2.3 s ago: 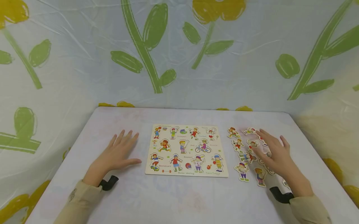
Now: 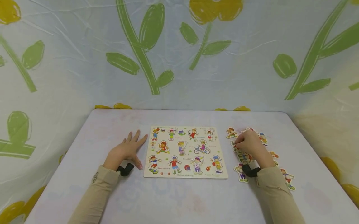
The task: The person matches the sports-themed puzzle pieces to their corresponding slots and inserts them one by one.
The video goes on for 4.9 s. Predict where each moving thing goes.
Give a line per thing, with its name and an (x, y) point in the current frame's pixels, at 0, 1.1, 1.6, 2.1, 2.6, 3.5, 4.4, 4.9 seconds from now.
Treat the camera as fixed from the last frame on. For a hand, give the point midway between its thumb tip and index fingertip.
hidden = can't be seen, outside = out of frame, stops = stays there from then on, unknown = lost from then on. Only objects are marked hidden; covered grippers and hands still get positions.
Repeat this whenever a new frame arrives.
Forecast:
soccer player puzzle piece: (237, 145) (229, 136) (217, 132) (205, 129) (195, 130) (192, 134) stops
right hand: (241, 146) (234, 136) (222, 129) (209, 127) (201, 128) (198, 133) stops

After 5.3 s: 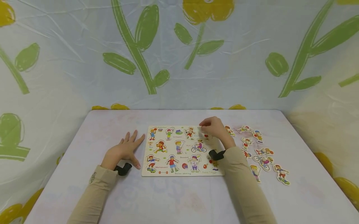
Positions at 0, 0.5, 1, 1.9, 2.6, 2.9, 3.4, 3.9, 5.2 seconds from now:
runner puzzle piece: (229, 131) (229, 131) (229, 131) (228, 131) (226, 130) (223, 128) (214, 125) (205, 124) (177, 127)
right hand: (206, 127) (223, 123) (233, 123) (233, 129) (233, 128) (229, 126) (221, 122) (210, 122) (182, 126)

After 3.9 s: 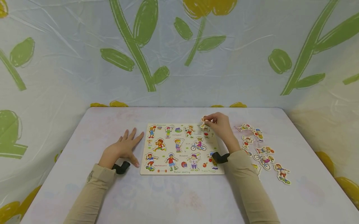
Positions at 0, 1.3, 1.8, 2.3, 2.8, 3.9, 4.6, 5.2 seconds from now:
runner puzzle piece: (205, 123) (177, 126) (167, 129) (160, 134) (158, 144) stops
right hand: (211, 120) (182, 124) (174, 128) (165, 132) (162, 141) (163, 144) (162, 144) (167, 134)

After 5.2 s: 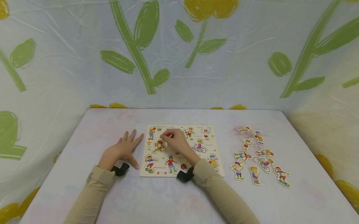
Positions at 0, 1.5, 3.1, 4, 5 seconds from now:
badminton player puzzle piece: (244, 130) (244, 130) (243, 130) (241, 129) (231, 119)
right hand: (167, 137) (223, 110) (250, 129) (247, 124) (235, 116)

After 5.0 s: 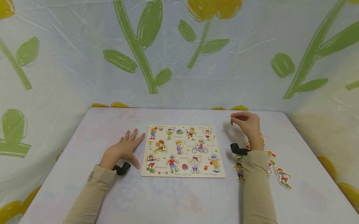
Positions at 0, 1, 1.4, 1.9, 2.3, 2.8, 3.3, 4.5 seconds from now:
badminton player puzzle piece: (233, 119) (215, 117) (207, 118) (195, 120) (186, 120) (176, 124) (170, 130) (169, 133)
right hand: (237, 117) (220, 116) (213, 118) (200, 120) (190, 120) (180, 123) (176, 127) (174, 132)

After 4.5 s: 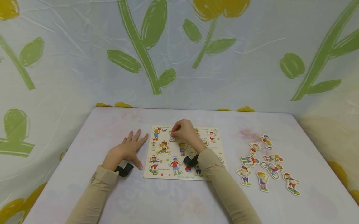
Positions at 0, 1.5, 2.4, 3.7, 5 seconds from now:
right hand: (178, 133) (183, 140) (230, 146) (255, 162) (251, 157)

